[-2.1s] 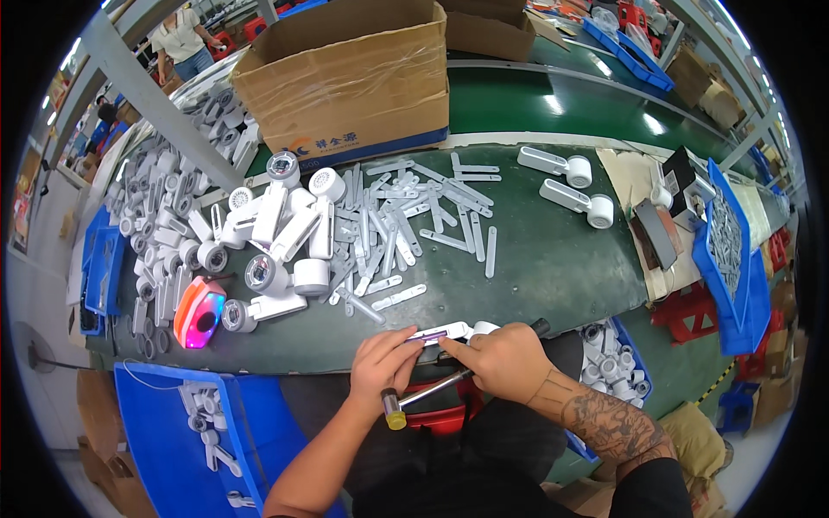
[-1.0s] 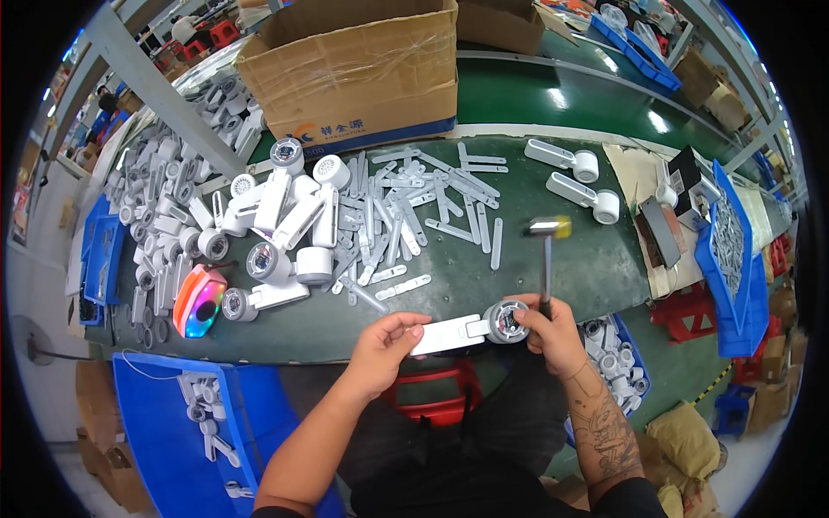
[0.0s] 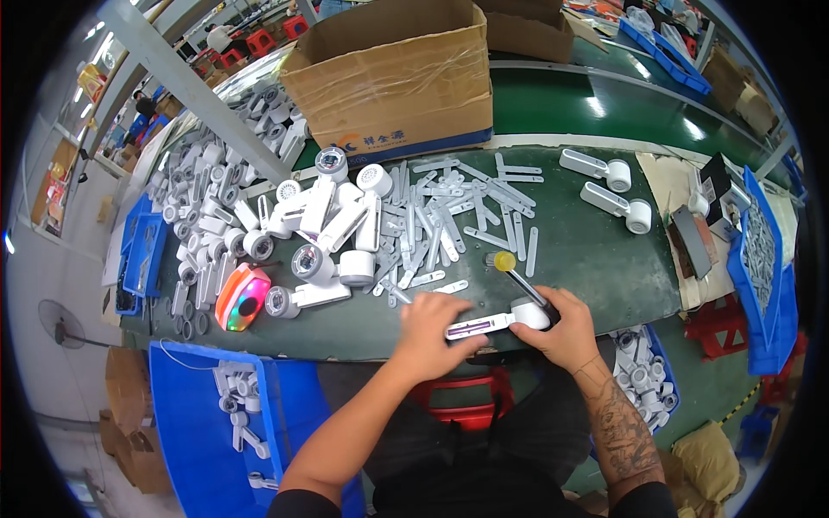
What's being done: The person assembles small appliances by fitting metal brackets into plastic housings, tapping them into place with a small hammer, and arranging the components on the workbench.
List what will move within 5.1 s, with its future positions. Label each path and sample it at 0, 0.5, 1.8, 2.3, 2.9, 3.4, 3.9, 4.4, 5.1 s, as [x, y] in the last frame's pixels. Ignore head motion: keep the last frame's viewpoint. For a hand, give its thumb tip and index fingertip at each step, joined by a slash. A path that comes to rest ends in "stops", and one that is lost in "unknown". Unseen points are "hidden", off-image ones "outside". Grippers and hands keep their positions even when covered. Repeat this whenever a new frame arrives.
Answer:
small hammer with yellow tip: [526, 286] [527, 285] [524, 283] [540, 325] [511, 342] [481, 343] [536, 325] [619, 238] [584, 269]
white handheld fan housing: [499, 321] [500, 320] [509, 316] [510, 315] [503, 318] [501, 317] [521, 322] [607, 241] [615, 210]
flat grey bracket strip: [398, 294] [386, 292] [491, 321] [491, 320] [478, 323] [481, 321] [497, 327] [597, 238] [603, 203]
left hand: [472, 325]/[464, 310] [394, 291]/[384, 293] [488, 322]/[487, 314] [491, 323]/[488, 317] [470, 338]/[464, 320] [469, 340]/[456, 308] [484, 341]/[488, 318] [408, 324]/[404, 311] [397, 261]/[389, 260]
right hand: [518, 327]/[536, 292] [514, 325]/[533, 290] [529, 325]/[545, 285] [561, 363]/[557, 331] [540, 373]/[536, 339] [517, 373]/[507, 340] [537, 345]/[551, 301] [623, 257]/[636, 233] [603, 272]/[611, 257]

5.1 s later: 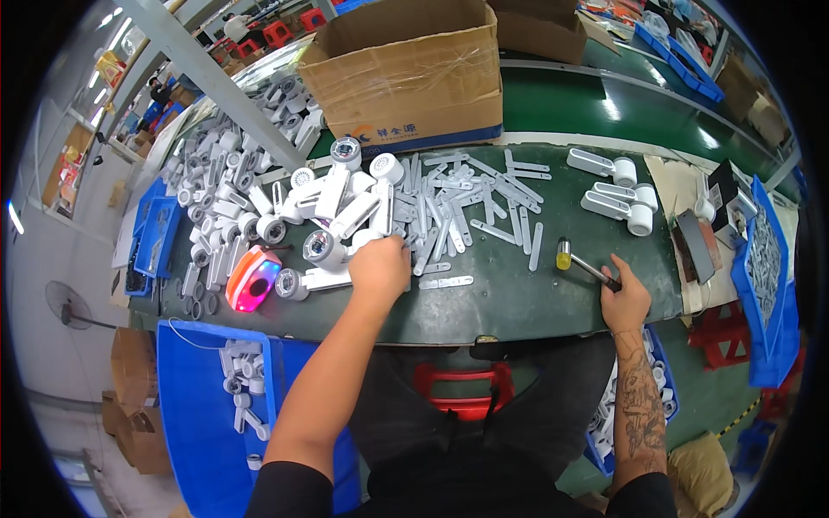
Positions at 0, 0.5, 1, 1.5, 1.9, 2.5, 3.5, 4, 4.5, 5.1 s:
small hammer with yellow tip: [587, 267] [588, 265] [588, 266] [548, 236] [504, 277] [515, 285] [444, 323] [535, 262] [523, 272] [522, 270]
white handheld fan housing: [342, 228] [344, 224] [335, 228] [484, 292] [468, 271] [506, 305] [506, 296] stops
flat grey bracket strip: hidden [320, 241] [360, 276] [421, 327] [452, 311] [490, 296] [461, 307] [444, 313] [449, 329] [455, 319]
left hand: [404, 250]/[397, 248] [342, 238]/[324, 245] [334, 241]/[305, 234] [449, 297]/[402, 307] [497, 313]/[471, 308] [499, 325]/[487, 315] [472, 322]/[464, 309] [469, 314]/[456, 285] [460, 322]/[462, 310] [465, 320]/[462, 304]
right hand: [606, 271]/[614, 256] [607, 271]/[614, 261] [604, 274]/[610, 264] [506, 310]/[498, 310] [482, 321]/[499, 299] [526, 308]/[535, 278] [490, 335]/[478, 304] [532, 295]/[542, 276] stops

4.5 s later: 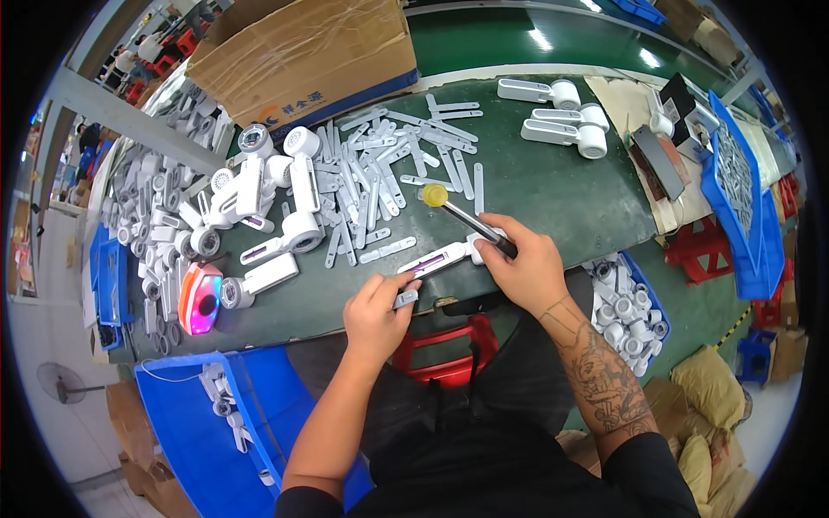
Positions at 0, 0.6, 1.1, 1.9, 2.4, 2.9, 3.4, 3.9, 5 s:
small hammer with yellow tip: [469, 220] [467, 218] [464, 221] [468, 219] [507, 256] [494, 252] [479, 271] [478, 273] [506, 267]
white handheld fan housing: [453, 253] [460, 252] [460, 251] [463, 251] [458, 250] [452, 255] [449, 257] [449, 256] [480, 252]
flat grey bracket strip: [403, 299] [408, 287] [420, 277] [440, 260] [436, 259] [428, 264] [423, 269] [421, 269] [449, 263]
left hand: [414, 289]/[412, 276] [418, 285]/[410, 269] [443, 255]/[441, 247] [450, 260]/[450, 251] [452, 261]/[445, 254] [439, 267]/[424, 249] [433, 280]/[420, 265] [435, 281]/[420, 264] [450, 279]/[458, 259]
right hand: [481, 245]/[485, 221] [481, 244]/[484, 221] [479, 245]/[483, 223] [481, 245]/[484, 222] [527, 298]/[520, 262] [519, 297]/[513, 256] [511, 304]/[501, 264] [512, 310]/[498, 269] [511, 289]/[521, 239]

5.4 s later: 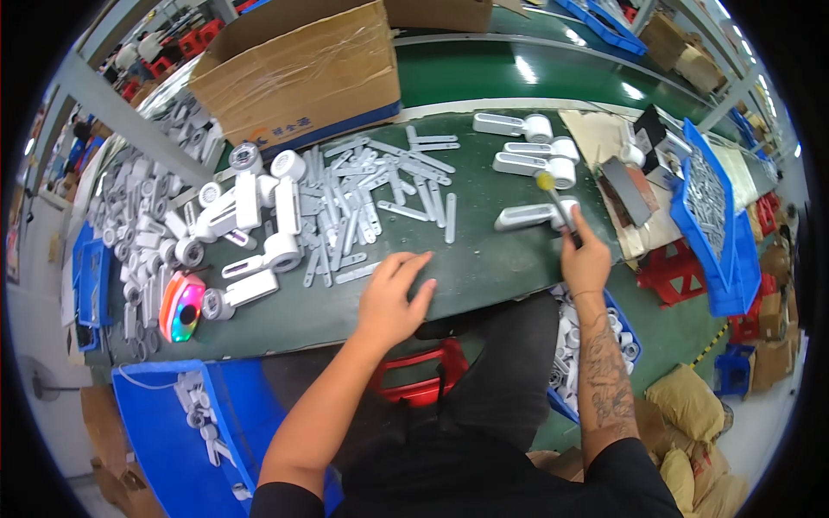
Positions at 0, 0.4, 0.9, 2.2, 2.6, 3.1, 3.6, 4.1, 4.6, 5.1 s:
small hammer with yellow tip: [560, 207] [543, 225] [556, 273] [536, 355] [556, 393] [461, 404] [395, 343] [458, 253] [440, 242] [440, 242]
white handheld fan housing: [536, 215] [548, 188] stops
white handheld fan housing: [262, 260] [264, 262] [277, 258] [452, 306] [462, 322] [446, 290] [437, 292] [429, 286] [416, 278] [415, 278]
flat grey bracket strip: [523, 215] [534, 184] stops
left hand: [430, 284]/[428, 259] [251, 273]/[249, 255] [268, 272]/[266, 252] [409, 330]/[405, 292] [405, 348]/[410, 317] [394, 321]/[402, 309] [401, 325]/[413, 305] [408, 292]/[403, 298] [347, 236]/[338, 236] [355, 265]/[353, 259]
right hand: [567, 232]/[574, 206] [563, 232]/[568, 204] [554, 266]/[555, 242] [472, 318]/[499, 276] [480, 335]/[519, 291] [466, 329]/[472, 298] [447, 321]/[427, 301] [463, 287]/[471, 250] [444, 277]/[453, 245] [443, 277]/[453, 244]

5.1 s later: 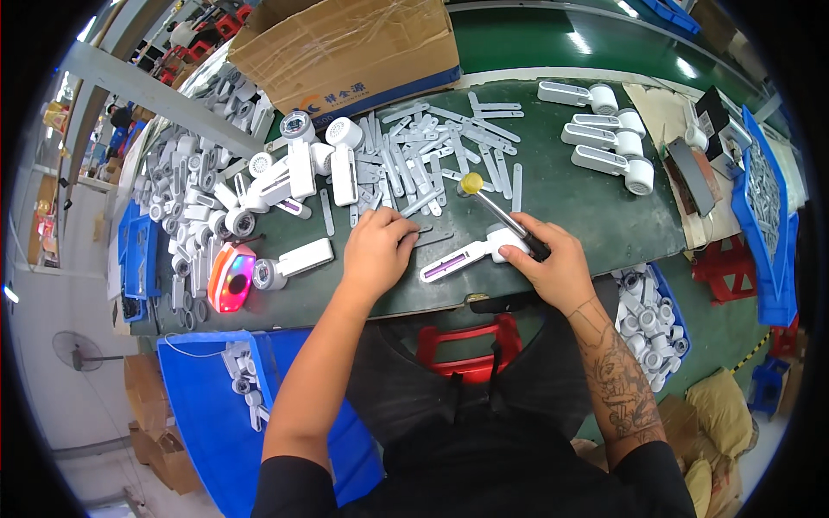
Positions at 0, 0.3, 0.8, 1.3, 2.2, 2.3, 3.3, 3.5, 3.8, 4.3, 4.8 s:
small hammer with yellow tip: [501, 215] [498, 215] [500, 218] [517, 257] [487, 275] [469, 277] [622, 209] [623, 184] [651, 187] [652, 231] [644, 243]
white handheld fan housing: [474, 251] [484, 248] [483, 248] [481, 248] [476, 251] [476, 252] [609, 206] [609, 183] stops
white handheld fan housing: hidden hidden hidden hidden hidden hidden hidden hidden hidden [316, 391] [289, 380]
flat grey bracket strip: [427, 240] [448, 228] [463, 254] [458, 258] [450, 263] [452, 261] [593, 201] [595, 178] hidden hidden hidden
left hand: [411, 236]/[409, 229] [443, 238]/[445, 227] [468, 257]/[466, 245] [469, 259]/[461, 254] [455, 279]/[439, 257] [453, 278]/[429, 244] [517, 267]/[523, 225] [301, 271]/[290, 242] [187, 369]/[191, 368] [306, 385]/[293, 390] [287, 383]/[279, 388]
right hand: [504, 252]/[514, 217] [501, 253]/[512, 217] [507, 255]/[516, 219] [545, 292]/[538, 255] [523, 309]/[509, 269] [504, 312]/[489, 271] [620, 227]/[638, 200] [626, 203]/[642, 177] [647, 203]/[667, 176] [652, 242]/[663, 215] [644, 259]/[653, 230]

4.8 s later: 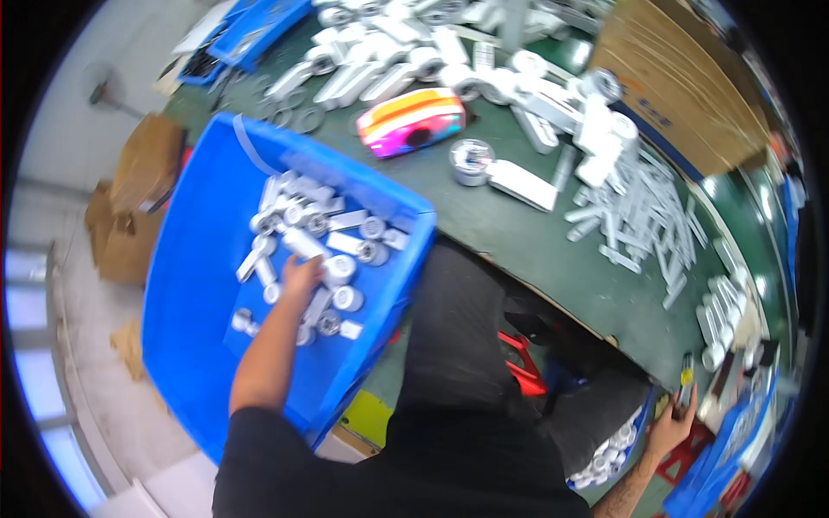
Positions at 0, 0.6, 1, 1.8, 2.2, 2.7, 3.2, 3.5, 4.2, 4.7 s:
small hammer with yellow tip: [684, 386] [650, 334] [700, 339] [588, 335] [591, 301] [662, 344] [661, 295] [661, 293] [663, 320] [654, 321]
white handheld fan housing: [319, 255] [573, 308] [647, 346] [630, 316] [630, 315] [621, 309] [630, 295] stops
flat grey bracket strip: [606, 233] [606, 233] [606, 233] [606, 233] [606, 233] [606, 233] [607, 241] [635, 275] [620, 287] [623, 289]
left hand: [317, 258]/[299, 254] [572, 334]/[565, 285] [613, 338]/[656, 318] [590, 312]/[605, 307] [593, 312]/[602, 305] [601, 285]/[595, 281] [593, 235]/[603, 230] [622, 283]/[636, 271] [620, 291]/[621, 279] [619, 294]/[622, 273]
right hand: [675, 395]/[694, 383] [589, 389]/[629, 311] [678, 354]/[664, 347] [612, 354]/[620, 321] [612, 336]/[619, 316] [648, 349]/[665, 329] [643, 316]/[659, 296] [643, 316]/[657, 304] [658, 353]/[672, 327] [648, 358]/[661, 331]

